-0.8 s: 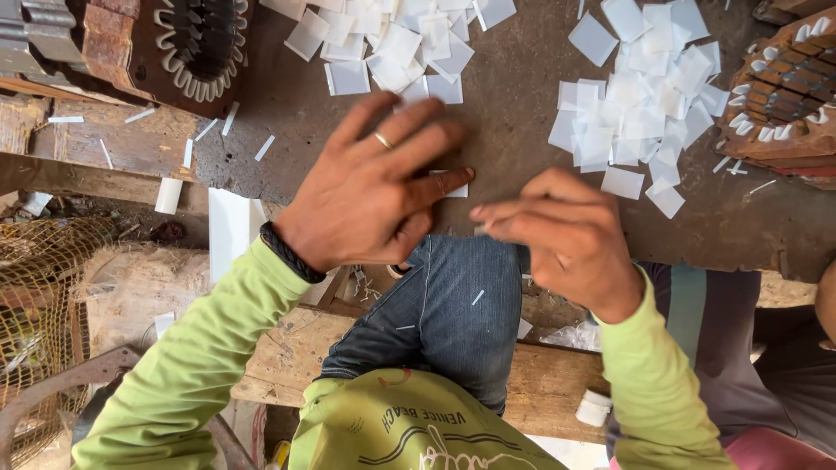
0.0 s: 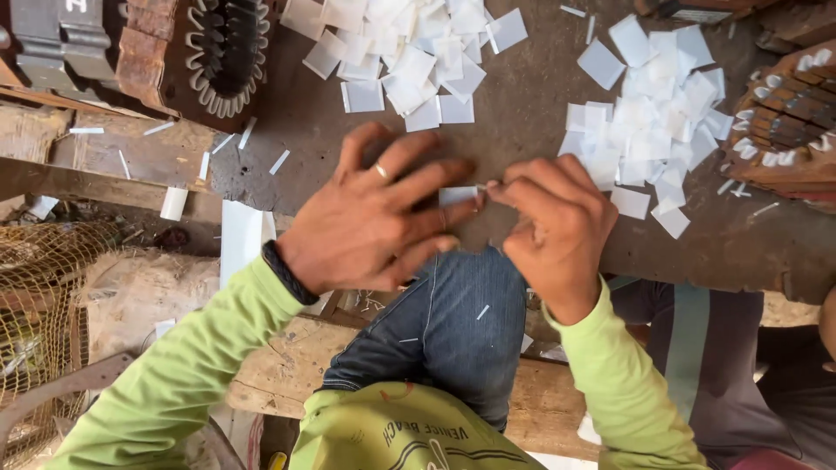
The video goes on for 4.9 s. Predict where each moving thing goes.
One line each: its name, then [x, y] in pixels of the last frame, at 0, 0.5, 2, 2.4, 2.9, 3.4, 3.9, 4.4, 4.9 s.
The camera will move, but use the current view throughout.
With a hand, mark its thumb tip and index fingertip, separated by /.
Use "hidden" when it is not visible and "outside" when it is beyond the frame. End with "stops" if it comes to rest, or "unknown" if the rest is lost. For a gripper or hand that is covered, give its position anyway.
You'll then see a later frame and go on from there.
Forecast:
small thin creasing stick: [481, 188] [490, 257] [478, 220] [499, 210] [587, 272] [526, 251] [497, 246] [496, 261] [479, 246]
white insulation paper square: [458, 197] hidden [454, 209] [451, 155] [459, 132] stops
white insulation paper square: hidden hidden hidden hidden hidden [489, 210] [473, 215] [469, 215] [453, 226]
small bunch of white paper squares: [592, 138] [592, 138] [592, 138] [592, 138] [612, 162] [556, 154] stops
left hand: [436, 245]/[477, 199] [472, 244]/[449, 211] [428, 245]/[458, 210] [463, 200]/[460, 159] [560, 203]/[590, 171] [459, 230]/[488, 207] [474, 238]/[452, 221] [445, 243]/[455, 216] [418, 246]/[464, 215]
right hand: [527, 209]/[503, 191] [522, 248]/[501, 246] [511, 224]/[487, 220] [527, 227]/[511, 213] [594, 272]/[603, 270] [568, 261]/[554, 246] [544, 240]/[525, 237] [517, 244]/[508, 251] [508, 246]/[492, 255]

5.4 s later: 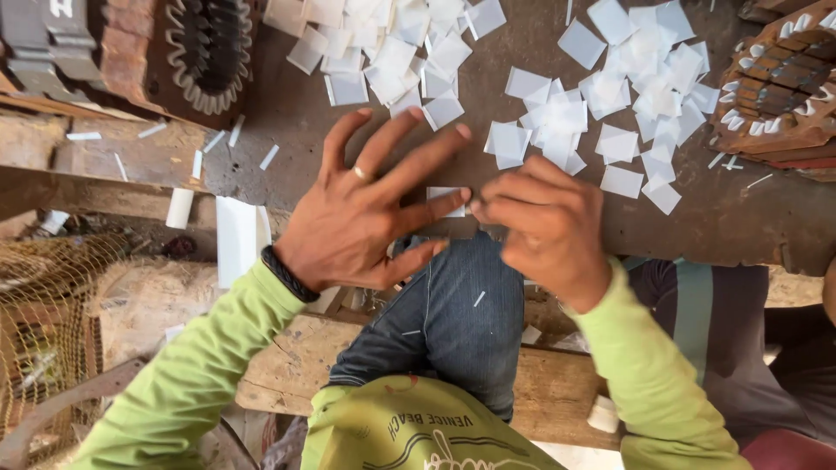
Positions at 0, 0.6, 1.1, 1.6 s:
small thin creasing stick: [472, 206] [487, 231] [475, 242] [474, 214]
white insulation paper square: [447, 201] [465, 195] stops
left hand: [436, 246]/[456, 202] [465, 229]/[446, 201] [437, 215]/[464, 195] [421, 215]/[461, 194]
right hand: [503, 208]/[481, 214] [517, 218]/[506, 220] [507, 237]/[499, 239] [511, 209]/[496, 214]

